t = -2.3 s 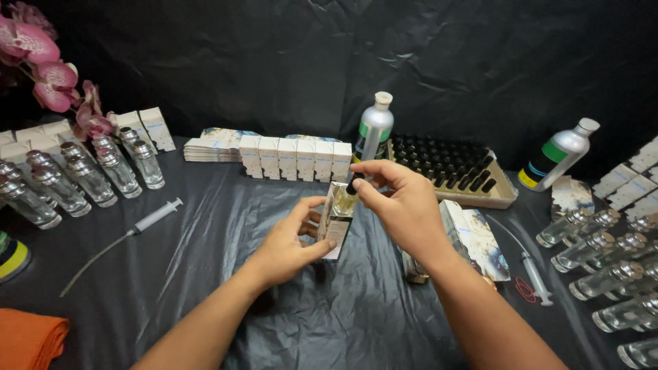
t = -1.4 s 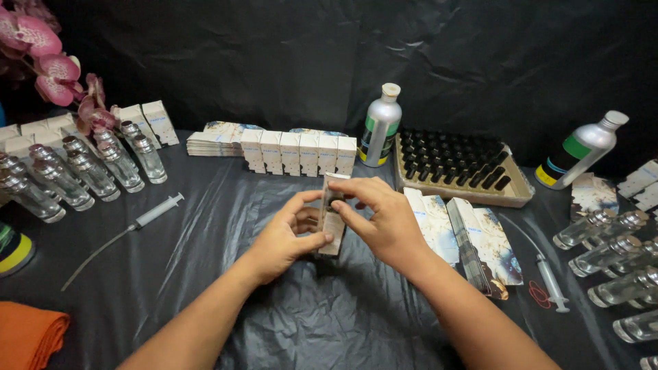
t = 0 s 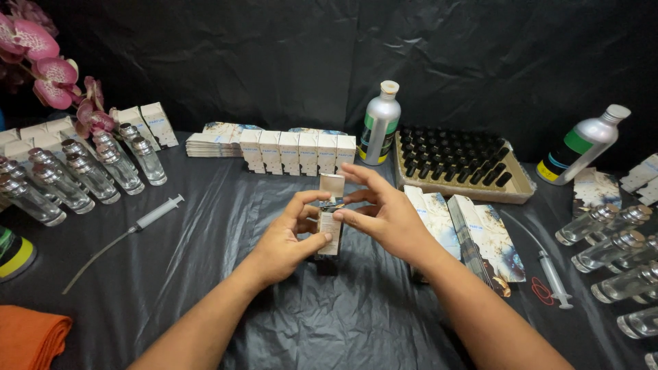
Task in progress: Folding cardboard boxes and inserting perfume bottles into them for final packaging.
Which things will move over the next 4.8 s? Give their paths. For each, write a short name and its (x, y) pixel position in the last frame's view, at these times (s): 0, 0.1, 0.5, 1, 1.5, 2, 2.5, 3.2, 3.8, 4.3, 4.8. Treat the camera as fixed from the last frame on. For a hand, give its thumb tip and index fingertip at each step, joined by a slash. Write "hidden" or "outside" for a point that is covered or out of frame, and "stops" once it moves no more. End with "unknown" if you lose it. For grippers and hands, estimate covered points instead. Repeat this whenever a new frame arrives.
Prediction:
white patterned perfume box: (329, 231) (329, 231) (331, 233) (331, 232) (330, 233) (318, 207) (325, 205) (319, 207) (216, 168) (228, 152) (232, 149)
left hand: (327, 238)/(329, 196) (328, 238)/(328, 197) (330, 237)/(314, 196) (329, 237)/(315, 197) (329, 239)/(317, 197) (319, 218)/(301, 171) (308, 202)/(308, 178) (311, 215)/(302, 182) (212, 176)/(204, 147) (224, 159)/(219, 135) (228, 156)/(227, 132)
right hand: (338, 216)/(345, 165) (340, 209)/(341, 172) (340, 198)/(335, 193) (343, 202)/(335, 197) (341, 213)/(334, 204) (313, 243)/(333, 196) (337, 216)/(327, 199) (342, 211)/(337, 196) (337, 233)/(334, 222) stops

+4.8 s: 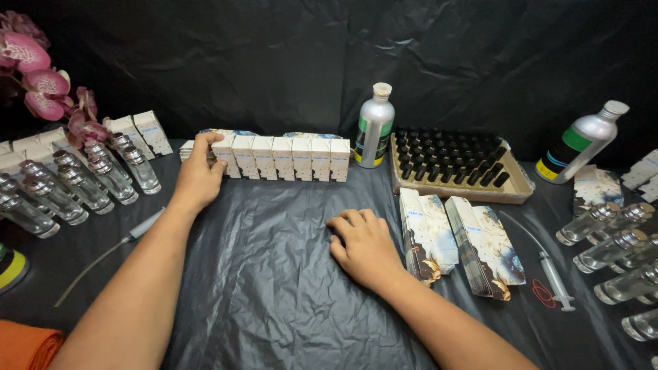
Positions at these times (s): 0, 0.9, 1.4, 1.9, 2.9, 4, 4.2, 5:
left hand: (222, 163)/(221, 140) (226, 165)/(217, 130) (227, 171)/(214, 156) (230, 171)/(216, 158) (223, 177)/(212, 156) (310, 219)/(308, 206) (313, 221)/(314, 207) (316, 228)/(319, 213)
right hand: (334, 238)/(331, 227) (334, 237)/(332, 228) (334, 238)/(331, 227) (334, 237)/(331, 227) (335, 238)/(332, 227) (367, 210)/(360, 204) (438, 178)/(436, 171) (485, 220)/(489, 204)

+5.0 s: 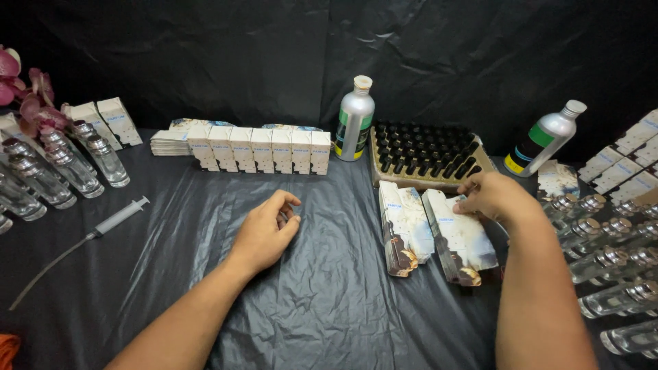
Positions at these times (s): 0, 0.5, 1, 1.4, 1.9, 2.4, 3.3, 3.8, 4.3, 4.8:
white patterned perfume box: (463, 232) (419, 199) (316, 214) (321, 214) (319, 213) (319, 196) (322, 206) (326, 213) (316, 200) (322, 208)
left hand: (295, 220)/(298, 205) (301, 215)/(303, 209) (302, 207)/(305, 193) (333, 247)/(319, 199) (323, 233)/(316, 203) (326, 225)/(322, 218) (332, 233)/(329, 226) (334, 243)/(332, 234) (328, 227)/(324, 220) (331, 238)/(329, 229)
right hand: (457, 211)/(461, 196) (431, 175)/(424, 155) (329, 198)/(342, 162) (323, 197)/(338, 161) (314, 208)/(327, 171) (319, 207)/(321, 184) (320, 213)/(315, 206) (330, 203)/(324, 194) (315, 224)/(309, 217) (320, 213)/(315, 203)

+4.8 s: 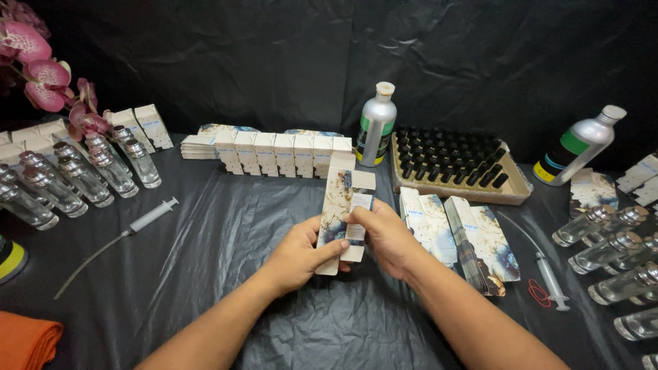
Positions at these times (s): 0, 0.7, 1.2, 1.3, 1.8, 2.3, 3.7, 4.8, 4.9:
white patterned perfume box: (343, 213) (342, 211) (347, 216) (344, 214) (346, 215) (354, 197) (331, 229) (350, 256) (350, 256)
left hand: (351, 243)/(350, 234) (348, 239)/(347, 231) (352, 245)/(350, 236) (351, 243)/(349, 235) (349, 245)/(347, 236) (340, 238)/(331, 209) (325, 221)/(324, 187) (347, 252)/(348, 219) (347, 252)/(348, 219)
right hand: (341, 218)/(336, 208) (339, 222)/(333, 214) (354, 206)/(346, 196) (348, 212)/(339, 201) (350, 207)/(343, 194) (376, 186)/(377, 176) (336, 221)/(332, 198) (347, 200)/(348, 192) (349, 199)/(349, 191)

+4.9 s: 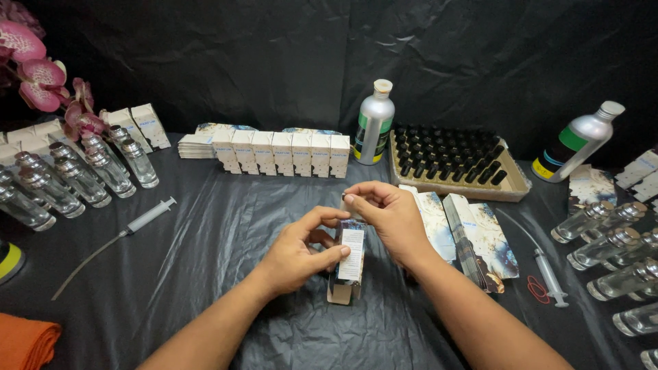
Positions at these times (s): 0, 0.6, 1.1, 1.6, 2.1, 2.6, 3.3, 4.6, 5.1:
white patterned perfume box: (347, 255) (346, 252) (346, 253) (345, 254) (343, 253) (340, 245) (337, 239) (340, 227) (340, 230)
left hand: (345, 251)/(346, 218) (343, 250)/(344, 217) (342, 249)/(345, 215) (343, 251)/(346, 217) (342, 249)/(343, 215) (335, 241)/(322, 206) (331, 232)/(324, 190) (335, 236)/(322, 184) (336, 239)/(325, 186)
right hand: (346, 198)/(347, 190) (349, 196)/(347, 189) (349, 198)/(347, 191) (349, 196)/(346, 190) (355, 195)/(344, 189) (357, 198)/(343, 192) (346, 208)/(336, 182) (336, 217)/(367, 169) (353, 191)/(338, 198)

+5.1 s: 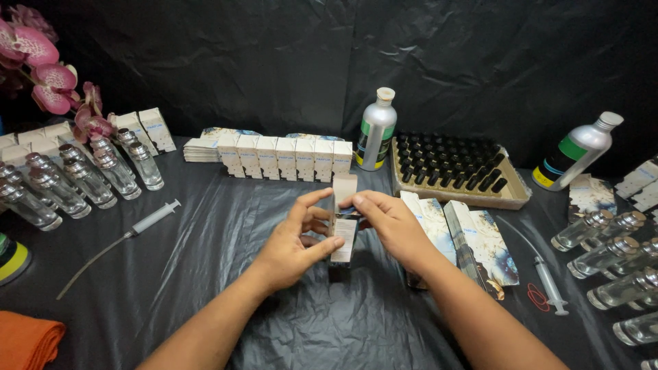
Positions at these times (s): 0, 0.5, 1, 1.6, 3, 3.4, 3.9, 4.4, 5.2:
white patterned perfume box: (342, 234) (346, 245) (344, 250) (349, 257) (344, 254) (345, 256) (344, 254) (342, 254) (333, 247)
left hand: (339, 242)/(328, 191) (343, 252)/(344, 211) (342, 252)/(342, 217) (347, 260)/(349, 224) (343, 256)/(345, 219) (344, 256)/(346, 219) (343, 256)/(345, 219) (342, 255)/(344, 219) (334, 252)/(344, 212)
right hand: (355, 196)/(341, 203) (357, 213)/(354, 196) (353, 193)/(348, 192) (345, 204)/(347, 194) (352, 200)/(346, 192) (346, 205)/(346, 194) (351, 203)/(345, 194) (354, 202)/(344, 193) (338, 230)/(341, 182)

